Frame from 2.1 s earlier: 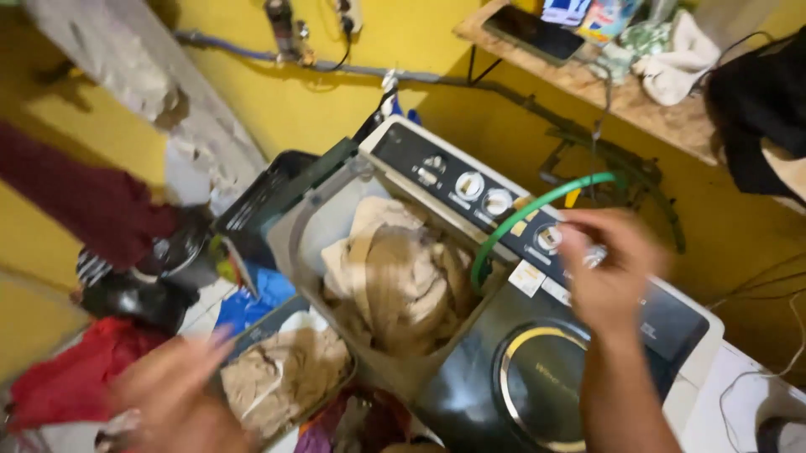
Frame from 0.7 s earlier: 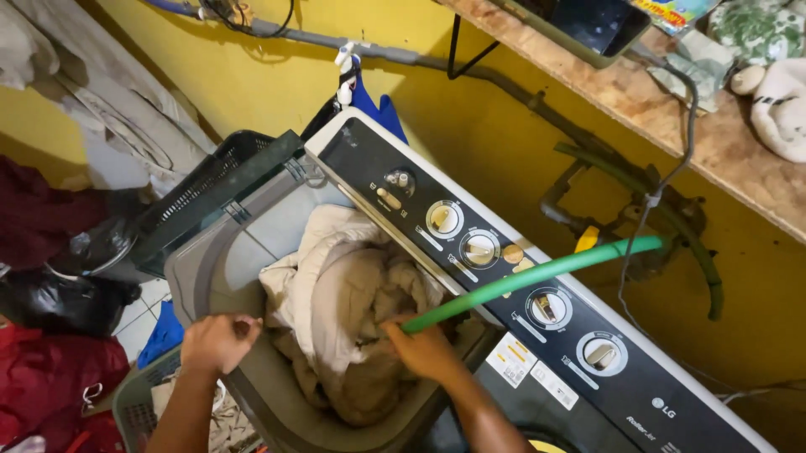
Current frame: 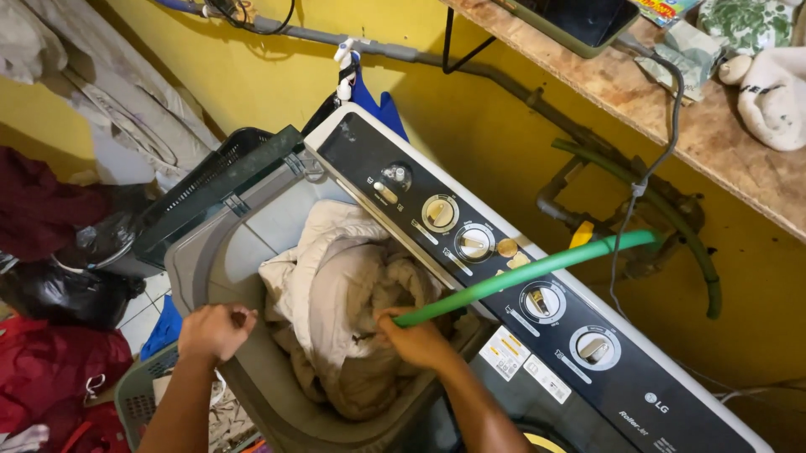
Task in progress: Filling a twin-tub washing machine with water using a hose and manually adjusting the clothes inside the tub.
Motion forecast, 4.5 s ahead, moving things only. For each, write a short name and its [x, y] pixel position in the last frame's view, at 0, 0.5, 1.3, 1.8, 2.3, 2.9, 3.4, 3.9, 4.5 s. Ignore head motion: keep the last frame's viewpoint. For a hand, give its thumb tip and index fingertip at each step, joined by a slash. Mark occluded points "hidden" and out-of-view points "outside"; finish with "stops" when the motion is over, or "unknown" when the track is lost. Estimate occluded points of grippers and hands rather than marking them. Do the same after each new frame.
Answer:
right hand: [378, 320]/[374, 317] [374, 328]/[372, 329] [366, 331]/[362, 329] [358, 358]/[365, 360] [363, 351]/[370, 358] [368, 338]/[378, 355] [366, 330]/[360, 328] [371, 327]/[358, 323] [361, 335]/[362, 331]

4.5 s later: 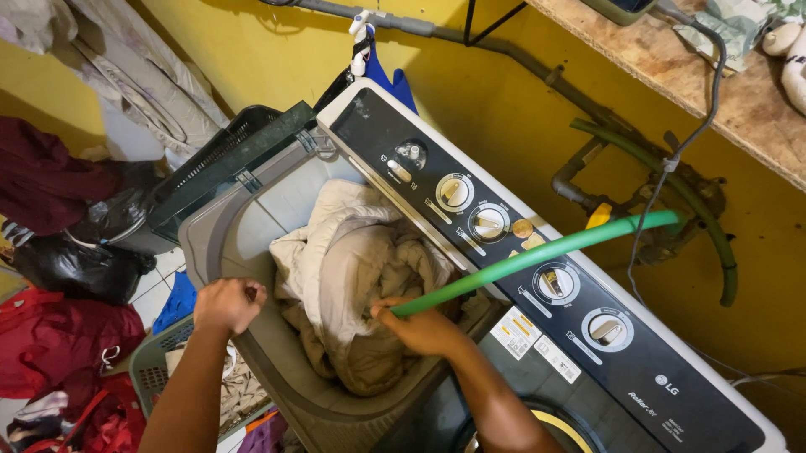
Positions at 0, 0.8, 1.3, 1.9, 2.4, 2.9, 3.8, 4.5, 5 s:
right hand: [374, 313]/[373, 309] [362, 329]/[373, 344] [363, 329]/[376, 346] [364, 329]/[376, 344] [369, 327]/[375, 338] [368, 328]/[379, 340] [372, 326]/[378, 340] stops

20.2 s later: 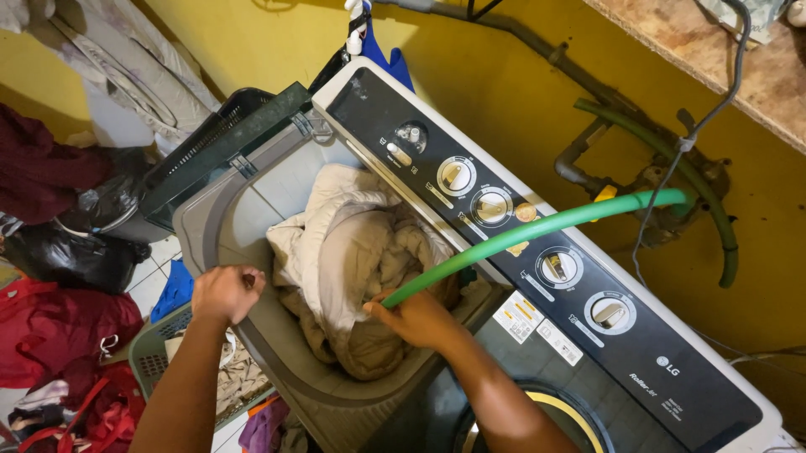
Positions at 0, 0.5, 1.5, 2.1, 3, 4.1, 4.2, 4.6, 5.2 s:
right hand: [369, 306]/[371, 308] [370, 307]/[370, 311] [370, 308]/[370, 311] [371, 308]/[371, 310] [372, 293]/[368, 284] [373, 284]/[371, 277] [373, 284]/[372, 277] [374, 284]/[371, 277] [376, 289]/[373, 285]

